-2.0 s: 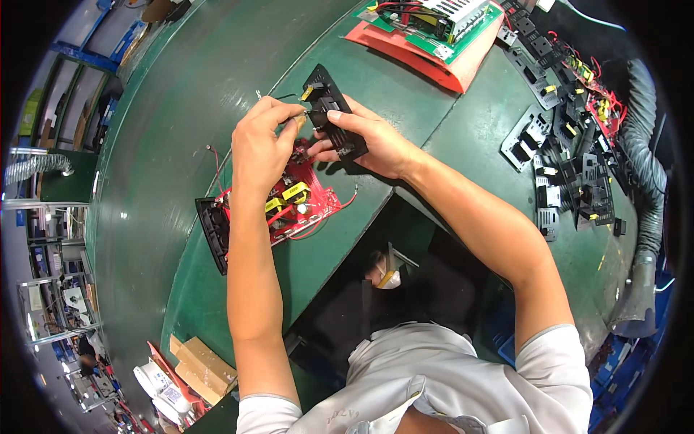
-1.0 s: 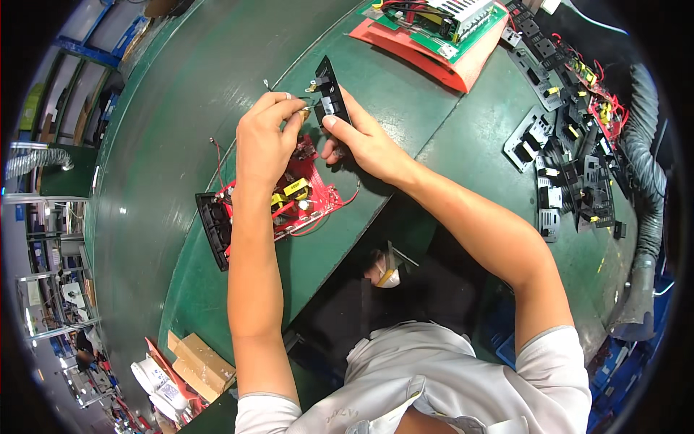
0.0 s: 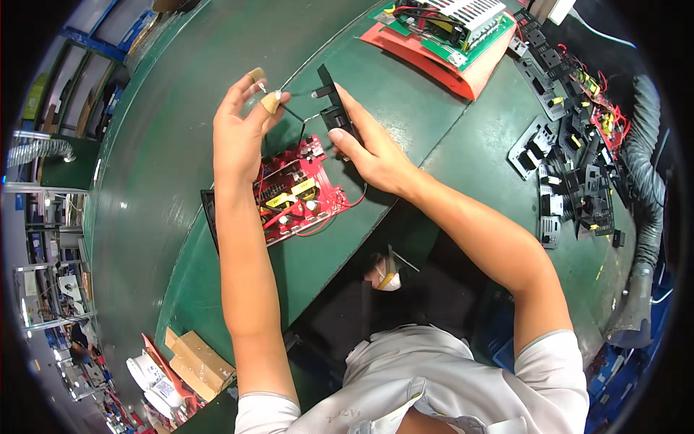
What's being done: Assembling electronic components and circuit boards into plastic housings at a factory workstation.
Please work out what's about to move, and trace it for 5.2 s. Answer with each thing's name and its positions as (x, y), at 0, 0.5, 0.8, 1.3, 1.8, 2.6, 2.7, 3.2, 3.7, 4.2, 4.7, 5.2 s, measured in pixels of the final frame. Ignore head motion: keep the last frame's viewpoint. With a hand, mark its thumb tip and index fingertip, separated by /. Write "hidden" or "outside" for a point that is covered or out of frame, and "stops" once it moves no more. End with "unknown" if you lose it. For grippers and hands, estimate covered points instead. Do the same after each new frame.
black plastic end panel with sockets: (335, 110) (342, 106) (342, 107) (338, 108) (340, 107) (340, 108) (342, 106) (353, 96) (339, 105) (357, 111) (362, 112) (357, 114)
red circuit board with wires and fan panel: (286, 196) (286, 196) (286, 196) (286, 196) (286, 196) (286, 196) (280, 196) (294, 193) (301, 194) stops
left hand: (274, 92)/(262, 74) (263, 89)/(274, 81) (288, 105)/(282, 100) (263, 108)/(251, 95) (224, 156)/(224, 142) (248, 161)/(236, 163) (254, 159)/(244, 159) (275, 152)/(265, 153) (259, 82)/(257, 71) (288, 81)/(295, 74) (307, 89)/(317, 77) (315, 112)/(315, 104)
right hand: (332, 132)/(335, 85) (336, 125)/(338, 88) (335, 129)/(338, 90) (333, 130)/(336, 94) (334, 127)/(337, 94) (336, 126)/(340, 92) (338, 123)/(343, 88) (348, 108)/(350, 82) (337, 123)/(335, 86) (352, 110)/(342, 94) (360, 116)/(347, 95) (357, 120)/(342, 96)

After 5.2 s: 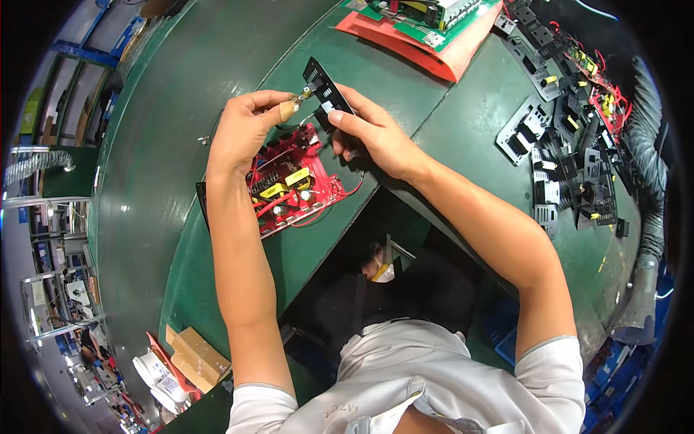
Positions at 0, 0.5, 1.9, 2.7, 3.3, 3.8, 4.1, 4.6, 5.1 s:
left hand: (293, 107)/(293, 99) (297, 102)/(294, 93) (204, 146)/(207, 128) (311, 136)/(311, 125) (310, 134)/(310, 123) (311, 131)/(312, 125) (310, 129)/(310, 115) (272, 106)/(274, 92) (286, 84)/(288, 80)

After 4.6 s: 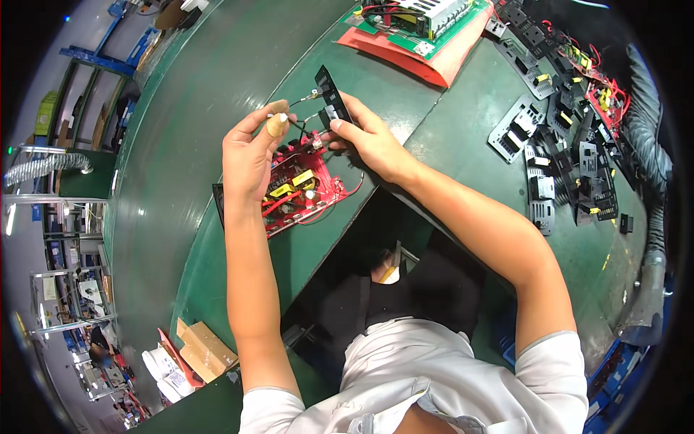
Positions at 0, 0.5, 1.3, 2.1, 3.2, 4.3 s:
black plastic end panel with sockets: (335, 107) (337, 109) (345, 105) (349, 105) (341, 111) (349, 109)
left hand: (280, 115)/(282, 103) (292, 96)/(295, 92) (310, 103)/(315, 96) (313, 96)/(313, 88) (302, 107)/(306, 97) (227, 105)/(219, 81)
right hand: (331, 120)/(326, 94) (332, 117)/(331, 92) (339, 125)/(339, 82) (340, 120)/(341, 78) (335, 128)/(329, 81) (343, 125)/(341, 78)

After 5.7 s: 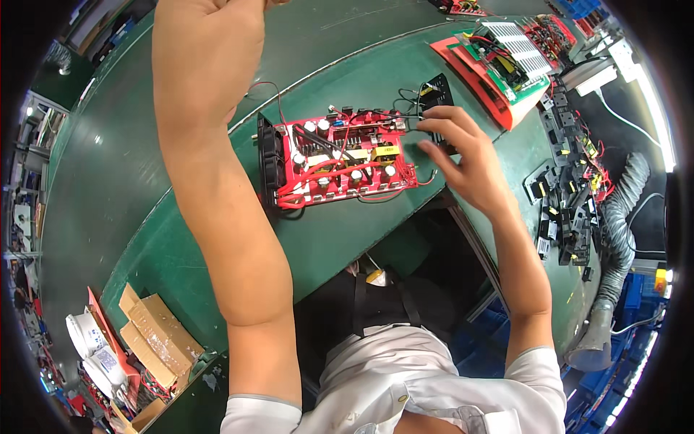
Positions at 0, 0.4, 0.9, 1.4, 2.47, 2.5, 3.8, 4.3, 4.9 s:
left hand: outside outside outside (431, 26)/outside (513, 83)/(565, 33) (493, 80)/(546, 30) (272, 133)/(261, 105) (387, 191)/(397, 159) (422, 145)/(428, 137)
right hand: (427, 146)/(424, 126) (461, 128)/(461, 105) (489, 120)/(488, 98) (497, 134)/(509, 70) (474, 169)/(496, 84) (476, 167)/(497, 84) (443, 128)/(449, 105) (405, 186)/(407, 174) (424, 188)/(426, 181)

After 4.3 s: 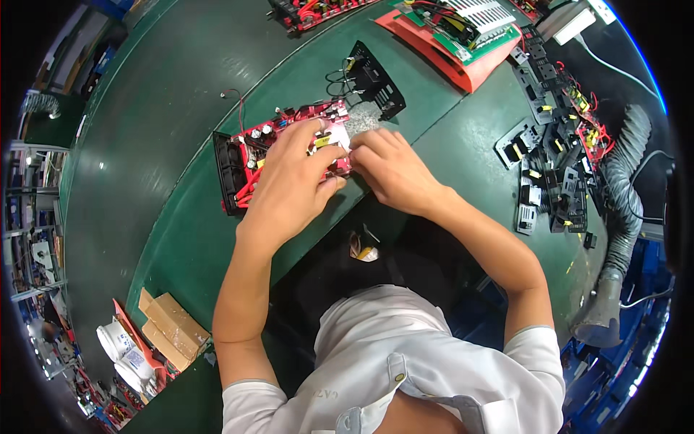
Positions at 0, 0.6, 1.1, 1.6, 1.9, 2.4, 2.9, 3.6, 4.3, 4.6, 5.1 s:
black plastic end panel with sockets: (374, 81) (374, 81) (374, 81) (374, 81) (374, 81) (374, 81) (374, 83) (372, 77) (379, 75) (407, 76) (407, 76)
left hand: (335, 178)/(339, 146) (358, 129)/(366, 119) (395, 141)/(393, 106) (424, 116)/(427, 104) (416, 123)/(418, 116) (403, 138)/(401, 128) (358, 115)/(361, 105) (353, 114)/(356, 104) (365, 113)/(364, 106) (366, 110)/(379, 79) (386, 109)/(393, 94)
right hand: (360, 168)/(359, 156) (382, 166)/(382, 159) (404, 117)/(397, 116) (449, 109)/(439, 105) (445, 112)/(438, 122) (416, 134)/(417, 135) (381, 117)/(384, 89) (382, 114)/(375, 89) (383, 117)/(383, 86) (404, 111)/(416, 82) (396, 110)/(394, 119)

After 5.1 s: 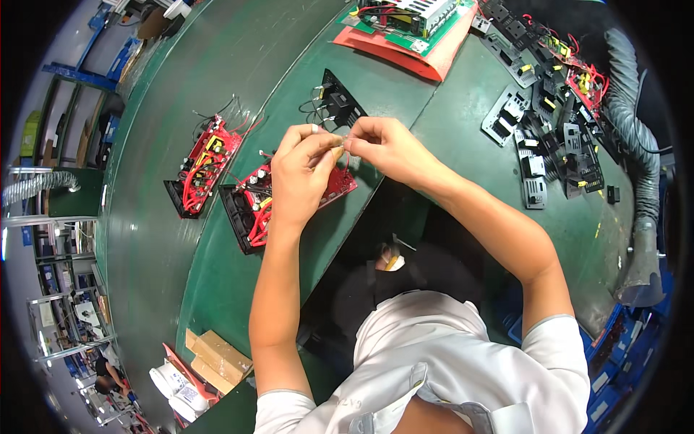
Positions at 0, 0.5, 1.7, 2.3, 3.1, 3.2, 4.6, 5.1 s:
black plastic end panel with sockets: (342, 103) (343, 104) (328, 99) (330, 94) (366, 93) (352, 94) (242, 51) (242, 51)
red circuit board with wires and fan panel: (266, 197) (266, 197) (266, 197) (266, 197) (298, 159) (283, 137) (216, 117) (216, 117)
red circuit board with wires and fan panel: (204, 165) (204, 165) (204, 165) (204, 165) (204, 165) (204, 165) (173, 241) (159, 107)
left hand: (334, 149)/(335, 131) (333, 139)/(331, 129) (330, 134)/(329, 125) (334, 130)/(333, 123) (255, 176)/(242, 150) (240, 156)/(231, 135) (158, 240)/(155, 235) (113, 143)/(107, 138)
right hand: (347, 143)/(351, 148) (357, 132)/(355, 103) (348, 133)/(340, 102) (354, 129)/(347, 101) (378, 116)/(384, 88) (376, 117)/(380, 89) (344, 129)/(344, 104) (363, 100)/(361, 86)

